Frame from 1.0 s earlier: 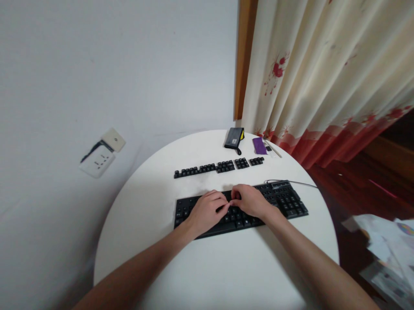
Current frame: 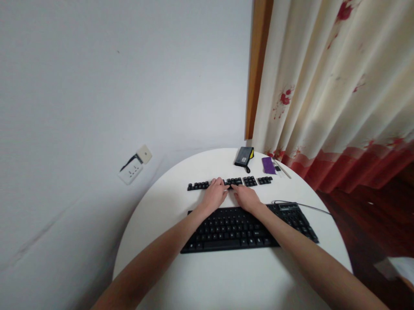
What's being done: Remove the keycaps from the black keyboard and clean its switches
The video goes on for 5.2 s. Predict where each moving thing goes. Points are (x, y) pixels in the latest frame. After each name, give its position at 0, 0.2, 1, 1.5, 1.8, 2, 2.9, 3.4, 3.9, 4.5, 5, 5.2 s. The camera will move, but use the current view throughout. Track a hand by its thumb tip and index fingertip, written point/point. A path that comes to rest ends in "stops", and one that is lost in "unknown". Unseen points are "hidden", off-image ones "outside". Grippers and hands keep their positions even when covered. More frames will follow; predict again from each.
black keycap: (227, 187) (228, 189) (239, 209) (243, 219) (243, 219) (243, 219) hidden hidden hidden hidden hidden hidden
black keycap: (231, 187) (233, 191) (246, 206) (247, 218) (247, 218) (247, 218) hidden hidden hidden hidden hidden hidden
left hand: (226, 192)/(229, 188) (227, 190)/(230, 192) (239, 211)/(242, 210) (243, 220)/(247, 222) (242, 220)/(247, 223) (242, 220)/(247, 223) (244, 223)/(246, 227) (243, 222)/(246, 222) (244, 222)/(246, 224) (239, 200)/(242, 200) (236, 189)/(237, 189) (235, 189)/(237, 190)
right hand: (236, 193)/(231, 187) (237, 193)/(232, 192) (248, 207)/(247, 206) (251, 220)/(249, 219) (249, 219)/(248, 221) (249, 219)/(249, 222) (250, 221)/(252, 227) (250, 217)/(252, 224) (249, 218)/(253, 226) (252, 205)/(247, 201) (244, 190)/(241, 186) (244, 188)/(241, 188)

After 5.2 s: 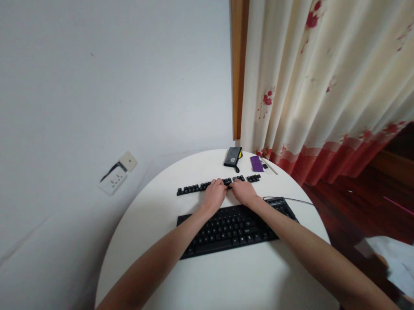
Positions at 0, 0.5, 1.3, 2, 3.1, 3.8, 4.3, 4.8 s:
black keycap: (226, 187) (227, 189) (244, 218) (246, 219) (247, 220) hidden hidden hidden
black keycap: (230, 186) (235, 192) (250, 215) (251, 215) (252, 218) hidden hidden hidden
left hand: (225, 190)/(227, 191) (226, 190)/(228, 190) (243, 219)/(246, 221) (242, 220)/(249, 221) (243, 222)/(248, 220) (242, 221)/(248, 220) (234, 189)/(237, 187) (236, 190)/(239, 186)
right hand: (233, 188)/(231, 188) (236, 193)/(234, 193) (253, 217)/(250, 217) (253, 214)/(251, 218) (253, 217)/(253, 223) (252, 216)/(252, 223) (251, 192)/(247, 184) (245, 190)/(241, 184)

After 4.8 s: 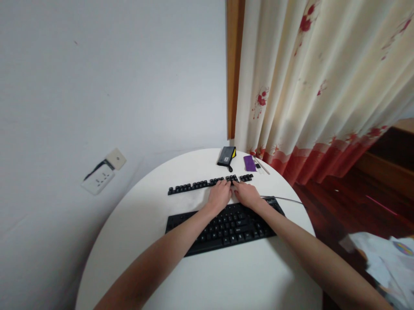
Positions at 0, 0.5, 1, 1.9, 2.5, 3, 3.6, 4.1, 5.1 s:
black keycap: (231, 186) (232, 189) (248, 214) (250, 215) hidden hidden hidden hidden hidden
black keycap: (233, 183) (236, 191) (253, 201) (253, 212) (255, 209) hidden hidden hidden hidden
black keycap: hidden hidden (242, 180) (242, 180) (242, 180) (242, 180) (242, 180) (242, 180) (248, 189)
left hand: (229, 189)/(231, 185) (230, 191)/(233, 193) (247, 211)/(251, 214) (251, 217)/(253, 218) (250, 217)/(253, 218) (250, 217)/(251, 220) (250, 217)/(252, 219) (238, 192)/(241, 187) (239, 185)/(239, 183)
right hand: (237, 190)/(233, 183) (238, 191)/(236, 193) (255, 202)/(253, 201) (258, 214)/(253, 217) (258, 210)/(255, 212) (258, 215)/(252, 217) (259, 217)/(253, 217) (256, 191)/(250, 184) (250, 189)/(248, 190)

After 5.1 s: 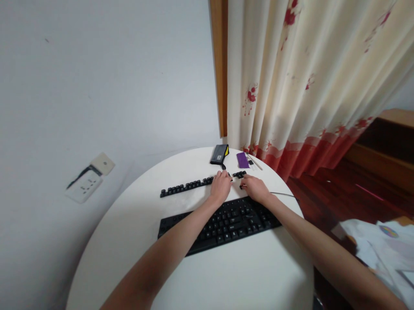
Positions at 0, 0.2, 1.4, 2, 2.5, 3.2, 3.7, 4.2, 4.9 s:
black keycap: (231, 179) (231, 179) (253, 210) hidden hidden hidden hidden hidden hidden
black keycap: (241, 187) (243, 189) (258, 205) hidden hidden hidden hidden hidden hidden
black keycap: hidden hidden (239, 177) (239, 177) (239, 177) (239, 177) (240, 179) (244, 183) (264, 207)
black keycap: hidden hidden (243, 176) (243, 176) (243, 176) (243, 176) (245, 178) (251, 184) (260, 179)
left hand: (232, 183)/(232, 181) (233, 183)/(232, 185) (253, 209)/(256, 211) (255, 212)/(256, 215) (254, 214)/(257, 213) (237, 185)/(238, 177) (239, 184)/(240, 178) (244, 183)/(245, 184) (264, 205)/(266, 209)
right hand: (243, 186)/(241, 188) (245, 190)/(243, 191) (261, 206)/(259, 209) (260, 209)/(258, 213) (260, 209)/(259, 213) (249, 183)/(246, 175) (248, 182)/(244, 177) (252, 185)/(250, 184) (261, 179)/(260, 178)

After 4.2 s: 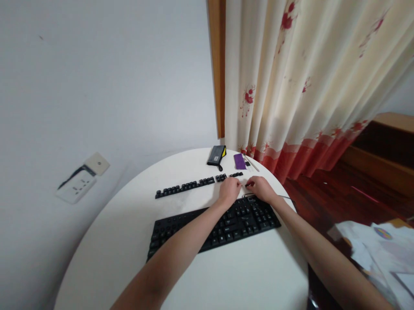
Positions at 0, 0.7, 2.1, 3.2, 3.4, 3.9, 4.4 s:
black keycap: (240, 185) (259, 209) hidden hidden hidden hidden hidden
black keycap: (247, 186) (256, 180) (261, 197) (261, 203) (261, 203) hidden hidden
left hand: (241, 184)/(241, 186) (260, 207)/(262, 211) (262, 216)/(262, 215) (260, 215)/(264, 208) (261, 214)/(266, 206) (262, 216)/(267, 207) (259, 213)/(264, 204)
right hand: (248, 187)/(247, 186) (257, 181)/(257, 179) (267, 201)/(264, 198) (266, 206)/(261, 204) (266, 207)/(263, 203) stops

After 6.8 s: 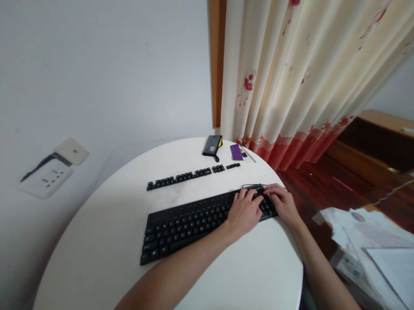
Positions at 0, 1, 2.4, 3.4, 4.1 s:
black keycap: (149, 188) hidden (144, 206) (147, 226) (150, 224)
black keycap: (153, 187) hidden (148, 203) (157, 214) (156, 215)
left hand: (259, 206)/(264, 199) (142, 188)/(146, 183) (142, 206)/(149, 209) (146, 229)/(151, 227) (149, 227)/(151, 224)
right hand: (272, 194)/(265, 195) (272, 195)/(267, 195) (151, 205)/(151, 208) (159, 215)/(158, 216) (159, 215)/(157, 216)

